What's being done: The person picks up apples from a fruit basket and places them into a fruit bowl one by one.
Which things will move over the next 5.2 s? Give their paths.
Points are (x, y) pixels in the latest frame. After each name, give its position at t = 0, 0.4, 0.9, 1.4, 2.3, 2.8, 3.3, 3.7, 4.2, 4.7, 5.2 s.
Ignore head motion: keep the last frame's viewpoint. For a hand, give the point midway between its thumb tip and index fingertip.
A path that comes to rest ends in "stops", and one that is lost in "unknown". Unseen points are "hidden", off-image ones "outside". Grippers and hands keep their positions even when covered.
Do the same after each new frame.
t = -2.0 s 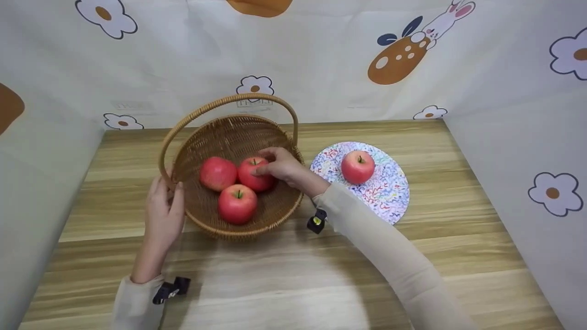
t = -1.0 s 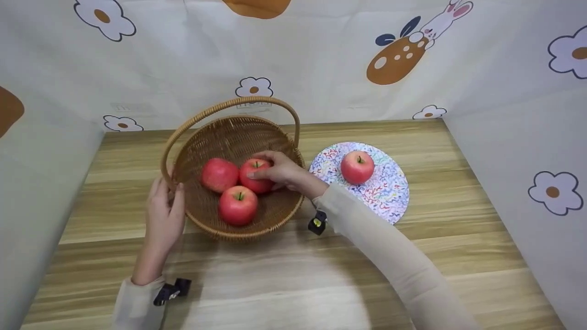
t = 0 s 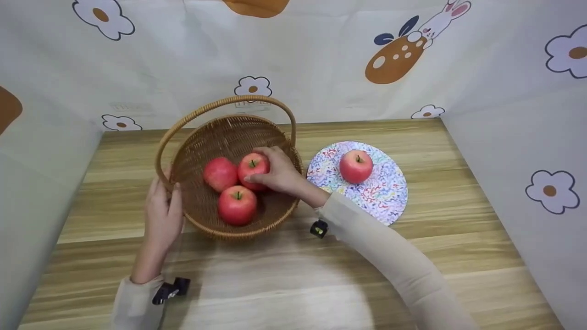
red apple: (255, 171) (255, 166) (254, 166) (256, 165) (262, 165) (268, 165) (275, 165) (283, 166) (292, 166) (301, 166) (310, 164)
right hand: (246, 167) (246, 163) (245, 163) (248, 161) (254, 162) (260, 162) (268, 163) (276, 163) (287, 164) (298, 165) (305, 163)

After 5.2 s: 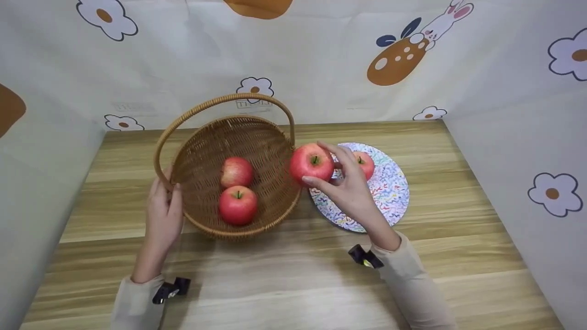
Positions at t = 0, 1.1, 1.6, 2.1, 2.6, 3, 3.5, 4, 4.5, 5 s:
red apple: (312, 165) (325, 157) (327, 157) (327, 161) (327, 167) (327, 170) (327, 172) (326, 175) stops
right hand: (306, 164) (321, 155) (322, 155) (322, 157) (323, 164) (323, 167) (323, 168) (322, 171) stops

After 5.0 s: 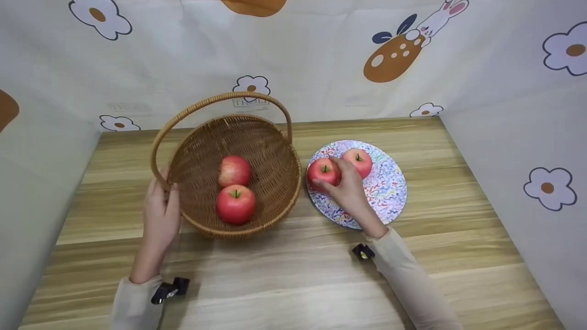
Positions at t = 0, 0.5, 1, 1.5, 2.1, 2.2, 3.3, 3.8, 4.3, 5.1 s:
right hand: (320, 172) (325, 170) (324, 170) (327, 170) (325, 166) (324, 166) (295, 171) (285, 173) (274, 171) (248, 173)

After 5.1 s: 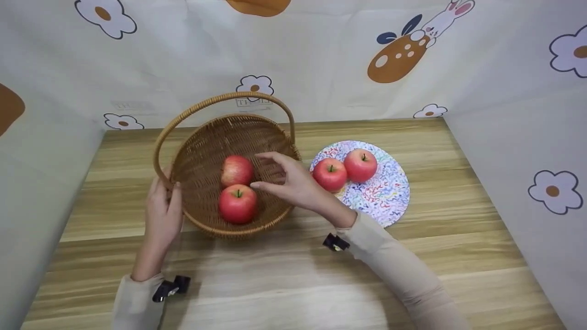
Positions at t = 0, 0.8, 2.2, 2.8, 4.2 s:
right hand: (250, 173) (237, 181) (232, 197) stops

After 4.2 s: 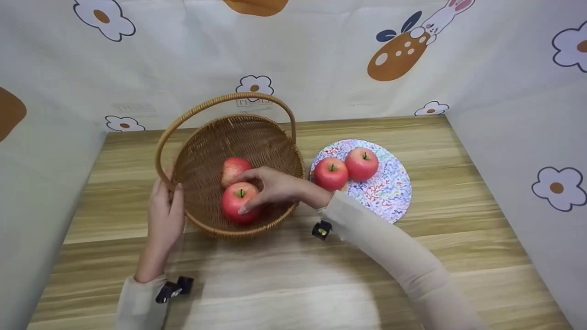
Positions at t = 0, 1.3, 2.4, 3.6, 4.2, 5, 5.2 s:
red apple: (241, 203) (242, 192) (248, 190) (253, 189) (259, 191) (270, 189) (271, 188)
right hand: (233, 201) (233, 190) (239, 189) (244, 190) (250, 191) (260, 189) (263, 188)

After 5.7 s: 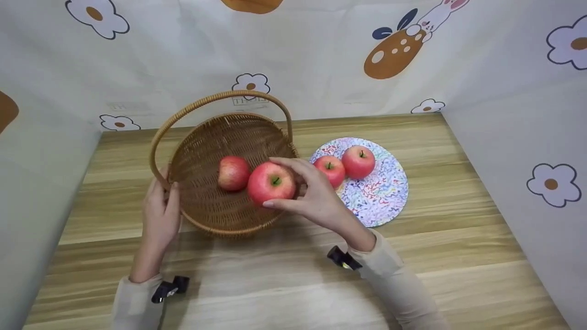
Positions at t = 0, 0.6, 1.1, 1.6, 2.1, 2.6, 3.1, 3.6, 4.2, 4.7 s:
red apple: (271, 184) (279, 176) (289, 167) (300, 159) (309, 153) (320, 145) (335, 138) (351, 133) (363, 131) (371, 130)
right hand: (263, 184) (271, 174) (283, 165) (294, 156) (305, 150) (316, 143) (330, 137) (348, 129) (361, 126) (369, 125)

